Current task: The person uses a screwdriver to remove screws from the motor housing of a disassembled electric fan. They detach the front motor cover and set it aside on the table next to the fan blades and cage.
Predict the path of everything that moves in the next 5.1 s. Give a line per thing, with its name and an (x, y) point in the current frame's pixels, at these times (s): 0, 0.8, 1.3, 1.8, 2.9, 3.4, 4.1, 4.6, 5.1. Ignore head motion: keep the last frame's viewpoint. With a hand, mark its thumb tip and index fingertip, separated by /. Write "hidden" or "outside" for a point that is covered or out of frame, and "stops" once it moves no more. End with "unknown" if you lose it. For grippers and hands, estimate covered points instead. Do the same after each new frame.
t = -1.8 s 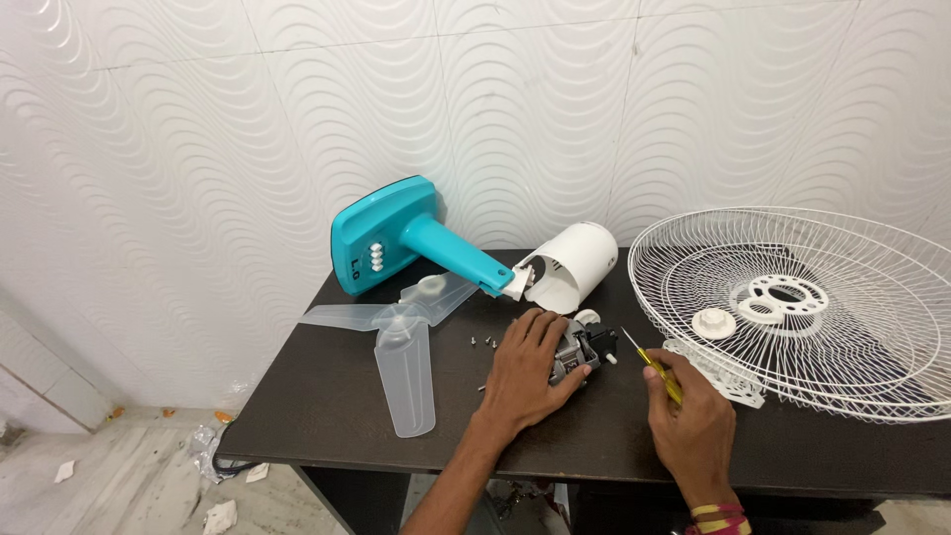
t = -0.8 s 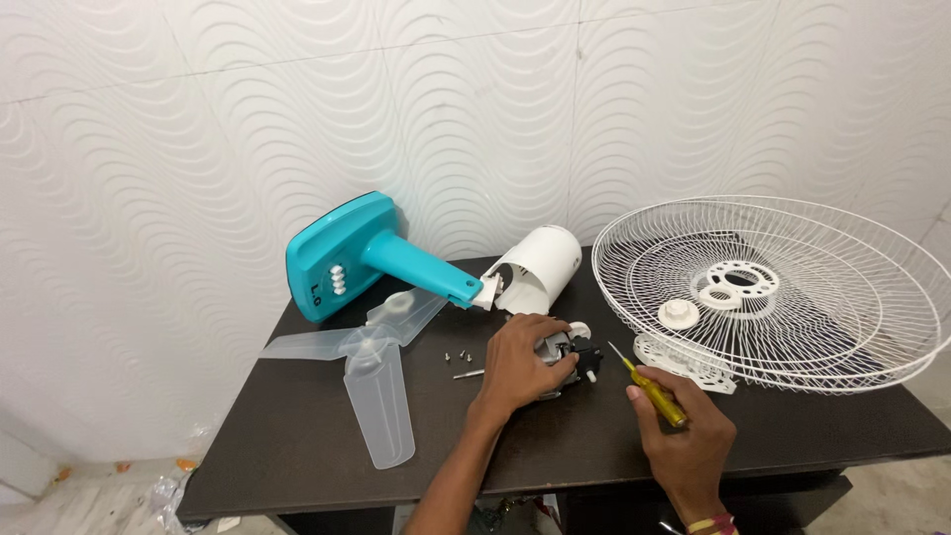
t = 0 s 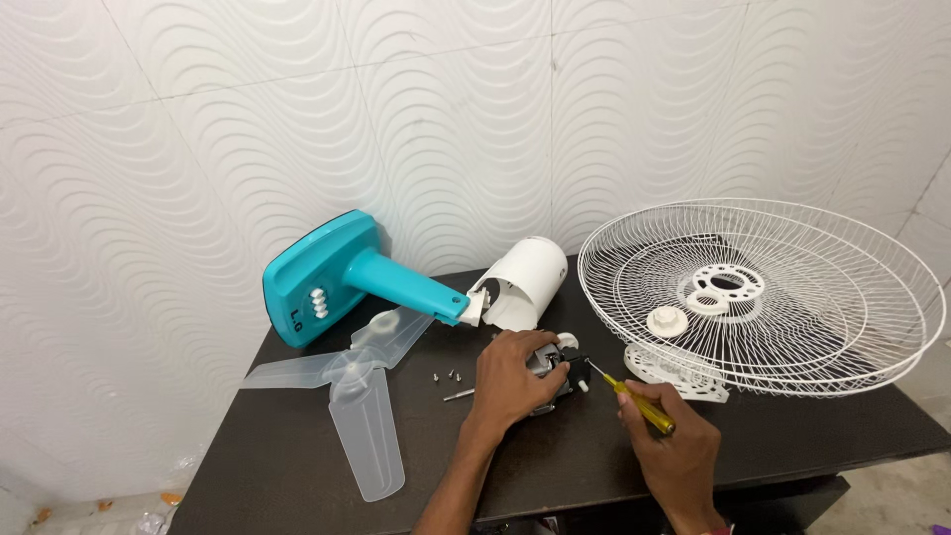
yellow-handled screwdriver: (627, 394) (617, 391) (627, 388) (619, 378) (616, 377) (615, 366) stops
right hand: (623, 399)/(629, 389) (605, 408)/(606, 395) (629, 395)/(635, 393) (618, 383)/(633, 364) (615, 388)/(619, 380) (618, 374)/(630, 364) (624, 374)/(630, 357) (620, 381)/(616, 370) (616, 377)/(625, 356)

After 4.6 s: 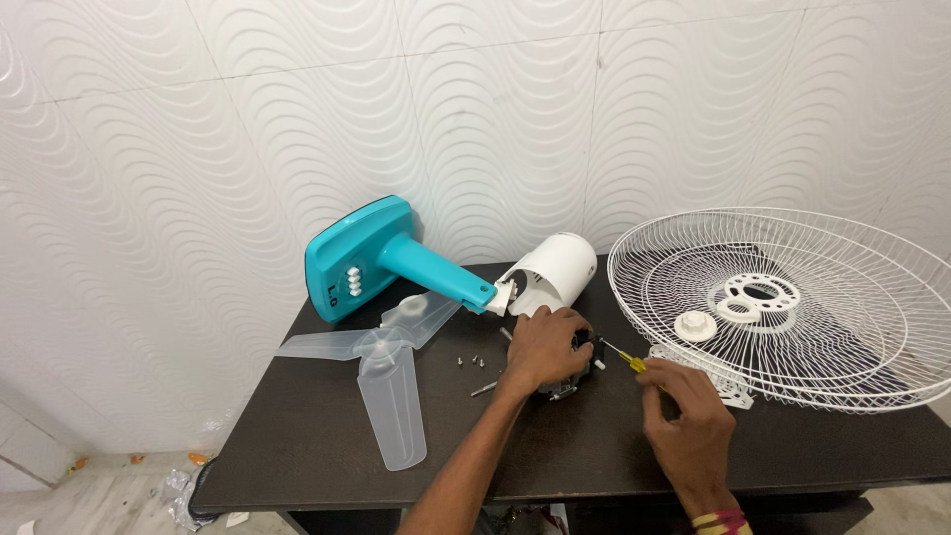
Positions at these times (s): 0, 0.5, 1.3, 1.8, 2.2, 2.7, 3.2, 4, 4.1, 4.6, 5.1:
left hand: (585, 353)/(584, 334) (588, 353)/(586, 333) (588, 350)/(602, 331) (589, 351)/(602, 331) (587, 349)/(582, 327) (586, 351)/(582, 332) (586, 349)/(580, 327) (586, 383)/(587, 329) stops

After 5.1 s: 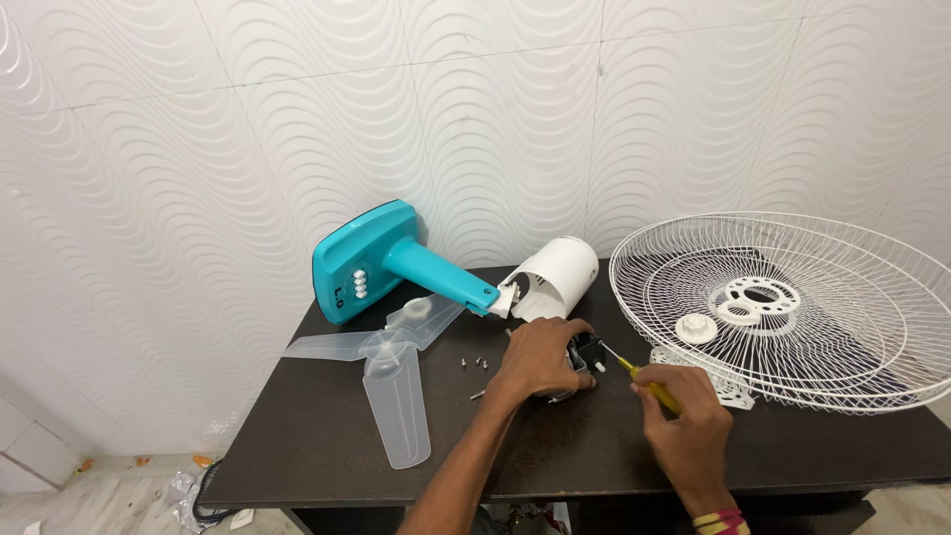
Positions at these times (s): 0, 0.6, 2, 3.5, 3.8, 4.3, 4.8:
yellow-handled screwdriver: (636, 374) (640, 388) (627, 387) stops
left hand: (587, 386)/(585, 334) (584, 345)/(576, 329) (585, 346)/(556, 332) (588, 354)/(555, 333) (582, 365)/(555, 330) stops
right hand: (637, 387)/(641, 376) (643, 389)/(649, 386) (631, 391)/(633, 386) (635, 388)/(636, 384) (631, 397)/(636, 388) (631, 403)/(626, 391) (628, 393)/(634, 386)

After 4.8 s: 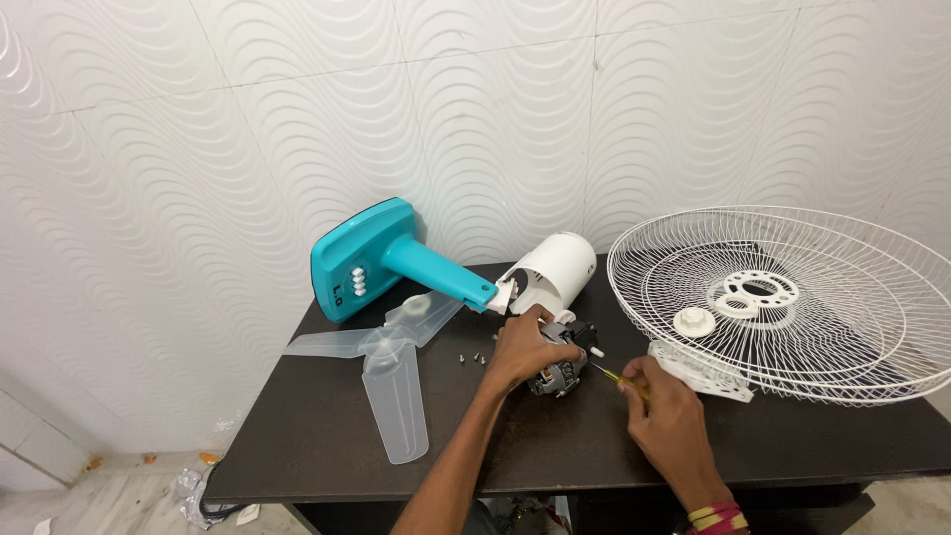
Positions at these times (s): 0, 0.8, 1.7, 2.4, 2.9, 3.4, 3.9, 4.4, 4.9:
yellow-handled screwdriver: (621, 382) (623, 380) (605, 362) (598, 351) (602, 362) (594, 359) (596, 369) stops
grey metal fan motor with black gearbox: (556, 363) (555, 362) (551, 353) (542, 339) stops
left hand: (574, 359)/(548, 325) (574, 360)/(548, 326) (568, 348)/(541, 319) (556, 335)/(541, 312) (563, 336)/(542, 303) (562, 342)/(531, 303) (561, 355)/(546, 302) stops
right hand: (623, 385)/(629, 378) (618, 381)/(627, 379) (611, 372)/(605, 366) (608, 336)/(618, 347) (604, 368)/(605, 361) (605, 375)/(598, 371) (602, 369)/(606, 367) (603, 368)/(606, 369) (599, 378)/(604, 373)

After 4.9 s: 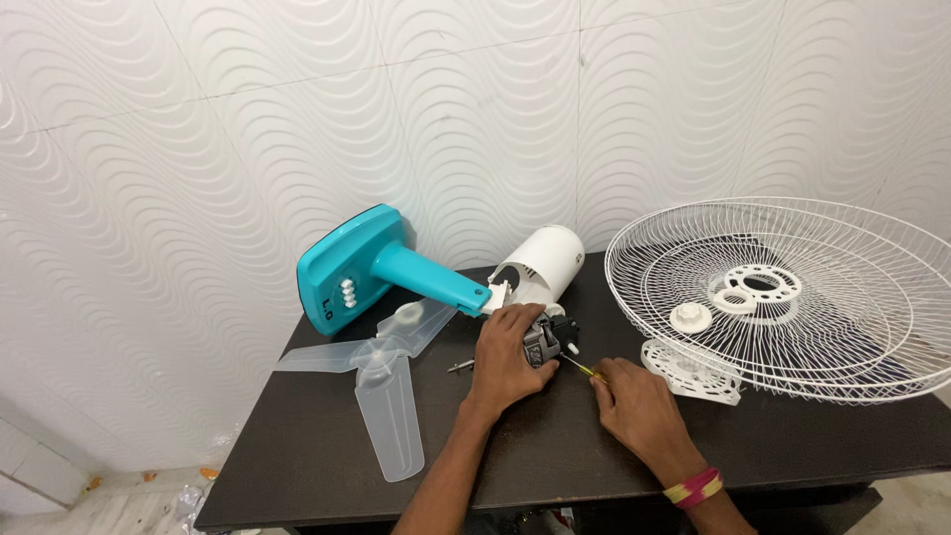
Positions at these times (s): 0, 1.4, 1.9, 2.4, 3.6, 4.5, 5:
yellow-handled screwdriver: (590, 373) (596, 371) (596, 373) (588, 368) (589, 349) stops
right hand: (597, 384)/(602, 379) (590, 375)/(600, 358) (599, 383)/(597, 365) (600, 382)/(600, 371) (572, 359)/(583, 366) stops

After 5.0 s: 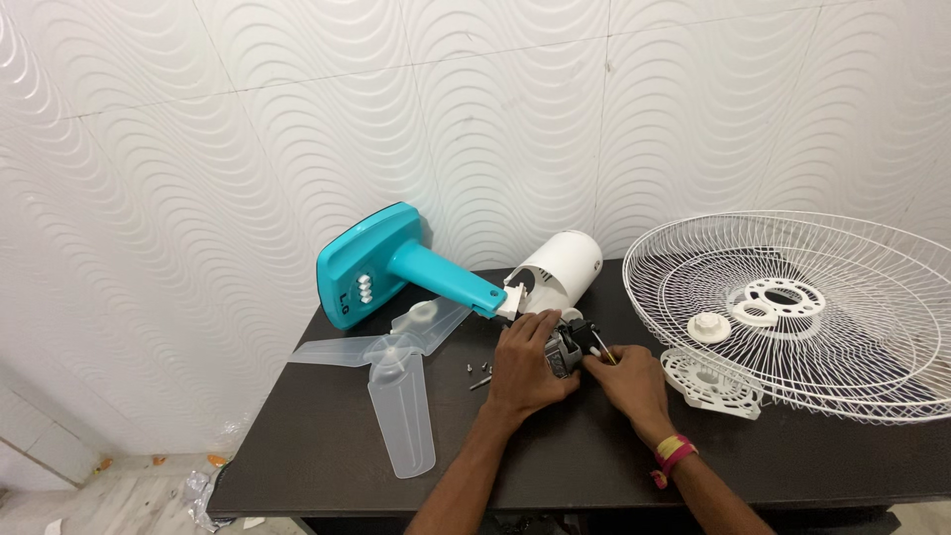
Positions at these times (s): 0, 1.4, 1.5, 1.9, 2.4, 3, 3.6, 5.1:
yellow-handled screwdriver: (608, 354) (608, 356) (607, 359) (614, 364) (612, 385) stops
right hand: (586, 360)/(597, 372) (588, 363)/(598, 373) (591, 366)/(598, 365) (600, 380)/(604, 373) (615, 391)/(607, 374) (609, 387)/(606, 376) (603, 394)/(608, 381) (602, 386)/(615, 386)

